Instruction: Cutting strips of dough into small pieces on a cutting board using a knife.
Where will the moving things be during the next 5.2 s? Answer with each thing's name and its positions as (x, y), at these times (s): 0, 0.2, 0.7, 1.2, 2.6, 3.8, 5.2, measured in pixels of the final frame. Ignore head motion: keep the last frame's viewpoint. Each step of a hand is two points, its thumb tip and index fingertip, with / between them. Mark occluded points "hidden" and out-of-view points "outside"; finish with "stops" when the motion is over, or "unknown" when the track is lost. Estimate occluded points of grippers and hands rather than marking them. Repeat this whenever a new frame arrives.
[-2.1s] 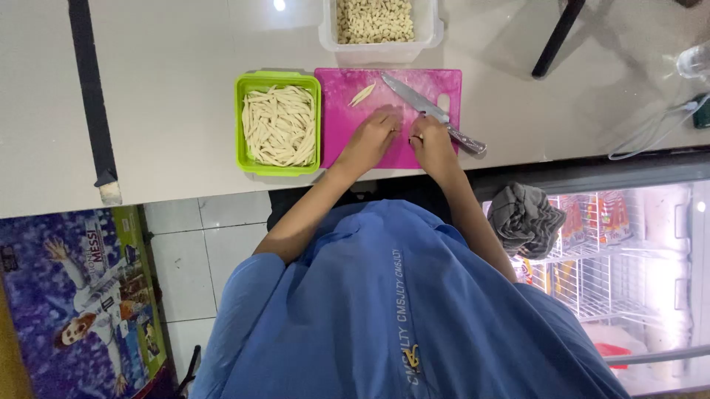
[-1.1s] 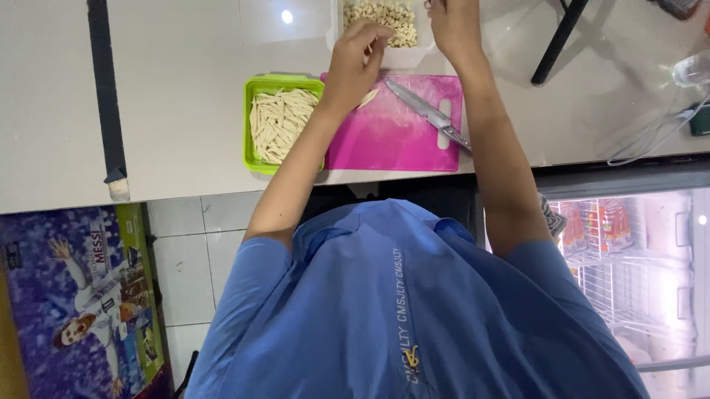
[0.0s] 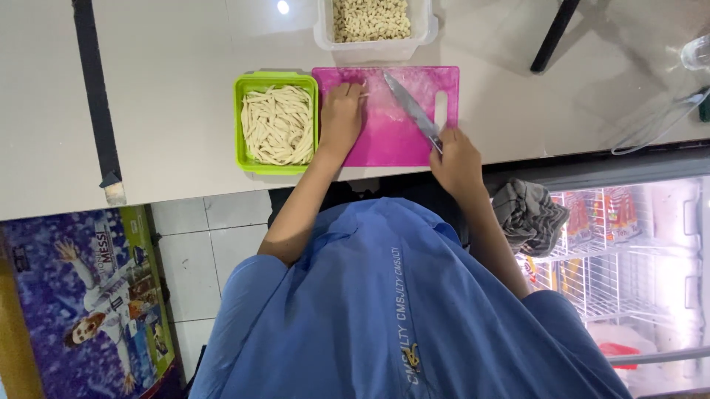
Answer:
steel kitchen knife: (422, 120) (418, 131) (420, 140) (416, 158) (409, 148) (414, 153) (406, 163)
thin dough strip: (364, 95) (366, 96) (394, 126) (396, 126) (393, 129) (391, 131) (386, 131)
left hand: (361, 97)/(363, 91) (365, 103)/(368, 94) (396, 134)/(393, 121) (391, 136)/(393, 128) (390, 136)/(390, 129) (387, 137)/(386, 132) (384, 137)/(381, 134)
right hand: (434, 150)/(442, 139) (430, 160)/(440, 154) (426, 174)/(439, 178) (421, 183)/(435, 189) (417, 174)/(429, 177) (420, 183)/(433, 184) (415, 185)/(428, 189)

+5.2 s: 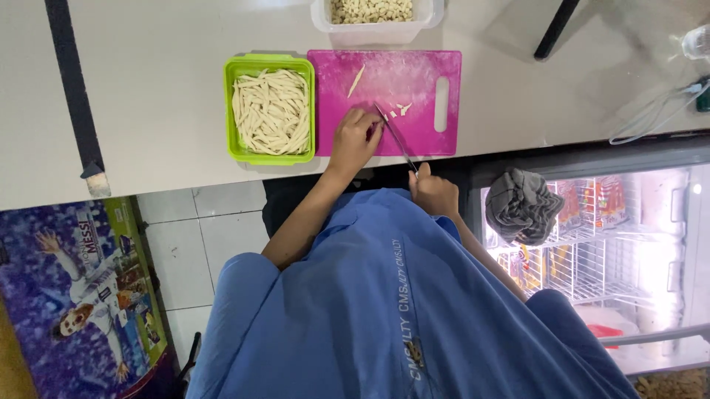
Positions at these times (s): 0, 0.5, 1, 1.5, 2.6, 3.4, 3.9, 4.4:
steel kitchen knife: (404, 152) (436, 103) (428, 93) stops
left hand: (381, 125)/(378, 121) (379, 120)/(376, 119) (370, 101)/(381, 91) (375, 123)/(379, 116) outside (386, 129)/(390, 111) unknown
right hand: (411, 174)/(425, 179) (442, 129)/(455, 127) (395, 119)/(393, 105) (387, 125)/(390, 113) outside (401, 119)/(396, 111) (402, 1)/outside (399, 53)/(397, 42)

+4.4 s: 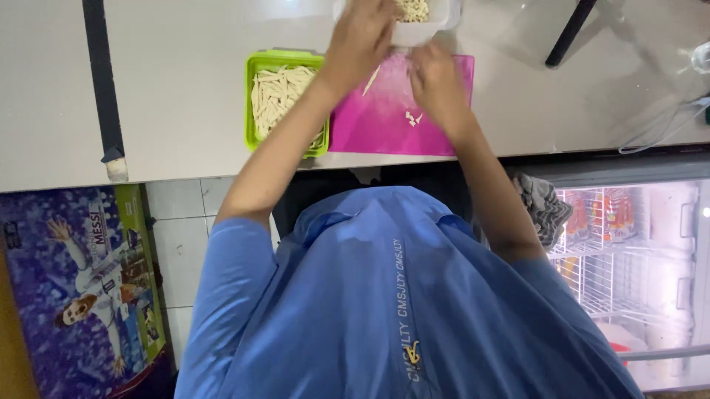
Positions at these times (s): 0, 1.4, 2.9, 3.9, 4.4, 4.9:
steel kitchen knife: (449, 110) (449, 110) (449, 110) (417, 135) (413, 151) (417, 143)
thin dough strip: (372, 80) (372, 80) (372, 80) (394, 112) stops
small cut dough pieces: (414, 117) (393, 9) hidden hidden hidden hidden
left hand: (390, 27)/(398, 16) (388, 23)/outside unknown

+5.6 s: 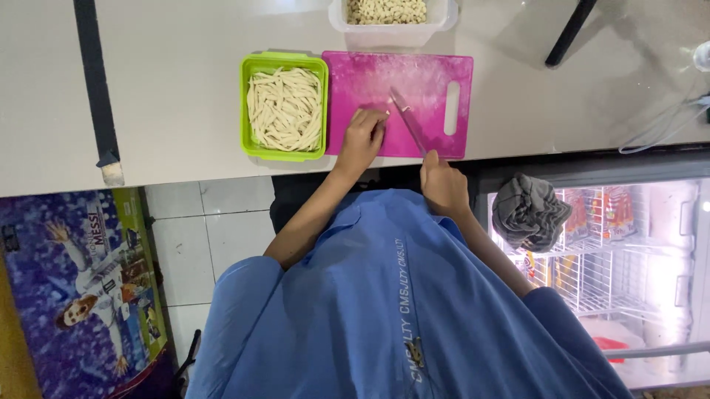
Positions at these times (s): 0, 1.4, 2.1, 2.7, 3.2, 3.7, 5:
steel kitchen knife: (415, 133) (416, 127) (435, 84) stops
small cut dough pieces: (397, 105) (397, 105) (392, 108) (396, 117) outside hidden hidden
right hand: (424, 164)/(432, 164) (425, 150)/(433, 151) (391, 121)/(386, 111) (399, 118)/(394, 108) (421, 0)/outside outside outside

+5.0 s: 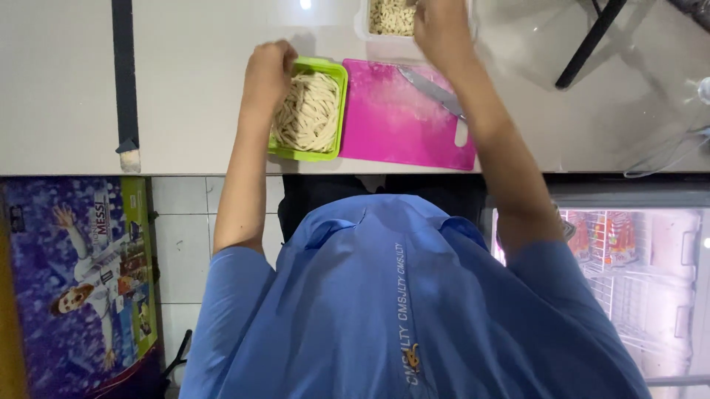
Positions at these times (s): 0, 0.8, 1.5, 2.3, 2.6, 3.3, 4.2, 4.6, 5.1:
left hand: (284, 60)/(292, 56) (266, 104)/(271, 87) (276, 112)/(268, 96) (274, 111)/(272, 95) (272, 110)/(270, 95) (278, 103)/(276, 98) (281, 101)/(278, 96) (278, 108)/(273, 102) (277, 112)/(271, 104)
right hand: (421, 11)/(416, 5) (301, 89)/(293, 82) (288, 84)/(275, 79) (289, 85)/(275, 80) (291, 82)/(279, 81) (289, 88)/(274, 84) (291, 94)/(283, 93) (293, 95)/(280, 91) (284, 112)/(276, 100)

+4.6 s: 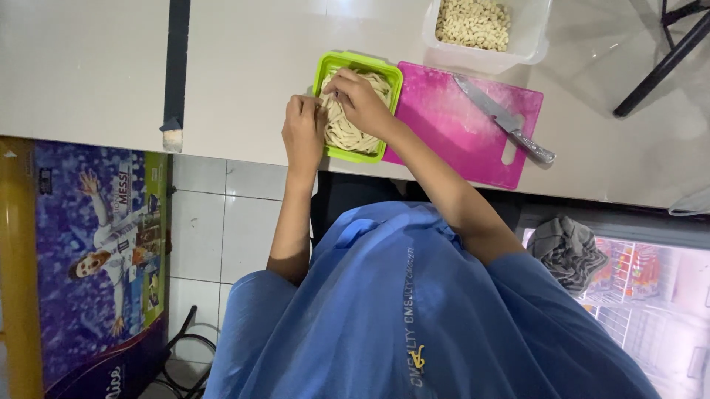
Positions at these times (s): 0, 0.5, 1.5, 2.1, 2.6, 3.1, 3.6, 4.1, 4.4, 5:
small lump of dough: (324, 100) (323, 104) (387, 113) (430, 144) (430, 162) (439, 164) (449, 167) (458, 169) (438, 165) hidden
left hand: (323, 109)/(319, 102) (321, 112)/(316, 104) (373, 127)/(377, 108) (421, 112)/(455, 100) (432, 127)/(458, 115) (443, 133)/(451, 107) (432, 130)/(456, 101) (439, 137)/(456, 119) (416, 111)/(428, 85) (420, 122)/(429, 99)
right hand: (340, 97)/(328, 92) (328, 113)/(321, 100) (389, 119)/(383, 103) (437, 159)/(435, 136) (437, 169)/(437, 158) (473, 133)/(486, 104) (495, 117)/(515, 81) (499, 119)/(517, 81) (450, 166)/(458, 121) (453, 163)/(465, 117)

